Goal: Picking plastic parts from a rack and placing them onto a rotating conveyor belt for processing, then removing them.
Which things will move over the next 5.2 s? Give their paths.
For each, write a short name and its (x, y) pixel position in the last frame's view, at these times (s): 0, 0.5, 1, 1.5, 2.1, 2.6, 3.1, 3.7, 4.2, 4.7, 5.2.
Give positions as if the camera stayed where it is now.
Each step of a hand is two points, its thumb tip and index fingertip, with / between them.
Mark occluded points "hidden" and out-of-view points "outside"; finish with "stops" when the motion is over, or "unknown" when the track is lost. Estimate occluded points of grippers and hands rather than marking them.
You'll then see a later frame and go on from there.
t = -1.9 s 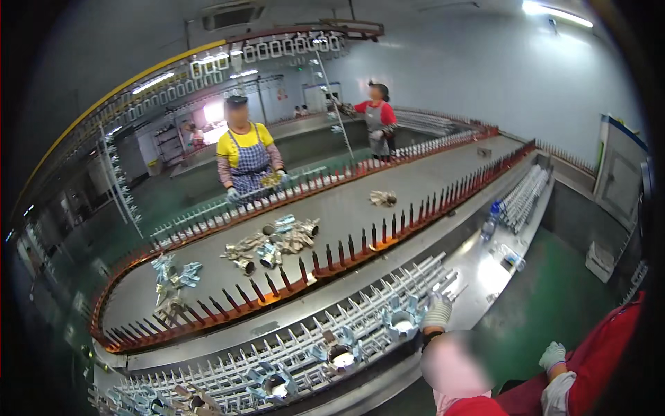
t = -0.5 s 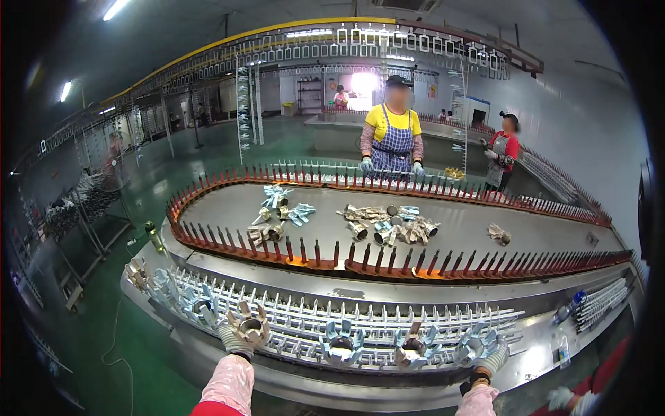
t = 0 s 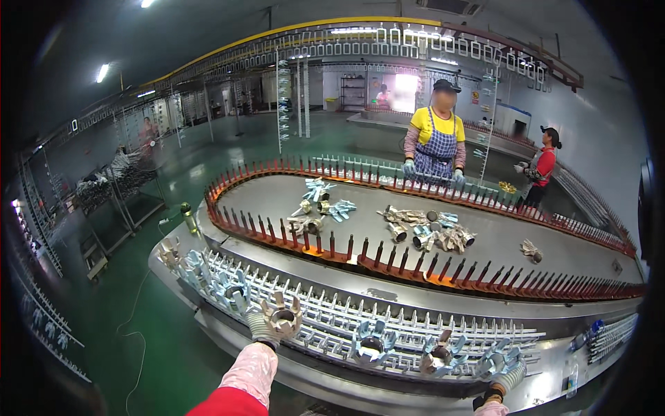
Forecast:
long white pegged rack with blue and beige plastic parts: (368, 356) (371, 351) (438, 350) (431, 350) (338, 338) (344, 334) (395, 350) (397, 350) (398, 353) (410, 358) (352, 354)
left hand: (259, 304)/(264, 298) (298, 317)/(295, 312) (326, 328)/(324, 316) (318, 322)/(314, 307) (257, 310)/(251, 297) (297, 339)/(288, 319) unknown
right hand: (515, 359)/(517, 355) (501, 363)/(510, 354) (506, 356)/(510, 353) (506, 360)/(509, 359) (499, 356)/(501, 356) (499, 357)/(502, 355) (496, 358)/(499, 357) (498, 357)/(502, 356) (500, 359)/(503, 357) (510, 360)/(514, 357) (520, 367)/(522, 365)

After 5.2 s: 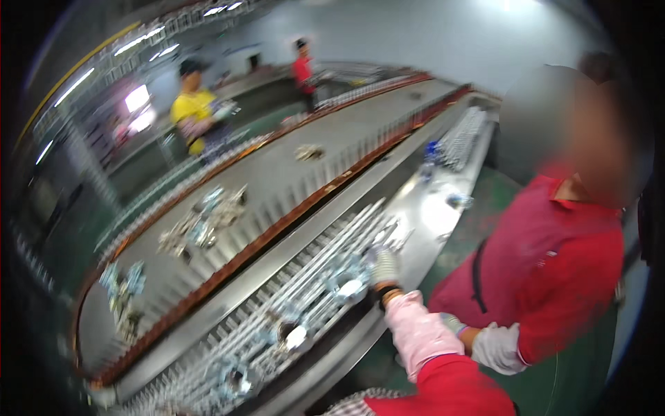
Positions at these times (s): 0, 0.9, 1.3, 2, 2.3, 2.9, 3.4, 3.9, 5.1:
long white pegged rack with blue and beige plastic parts: (241, 385) (266, 379) (268, 378) (270, 376) (278, 372) (296, 361) (309, 352) (312, 348) outside
right hand: (375, 259)/(376, 254) (383, 247)/(382, 242) (385, 246)/(384, 240) (388, 239)/(387, 235) (392, 235)/(391, 230) (400, 223)/(399, 217) (406, 217)/(404, 211) (408, 212)/(406, 207) (386, 174)/(394, 147)

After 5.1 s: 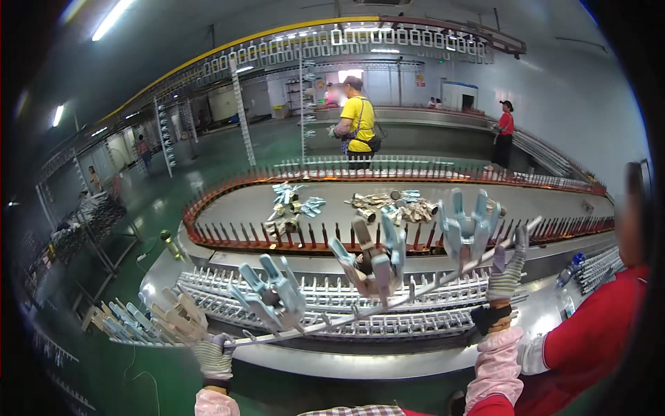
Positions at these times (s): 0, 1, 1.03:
left hand: (232, 343)/(225, 341) outside outside
right hand: (498, 247)/(517, 231) (322, 324)/(326, 298) (321, 322)/(322, 298)

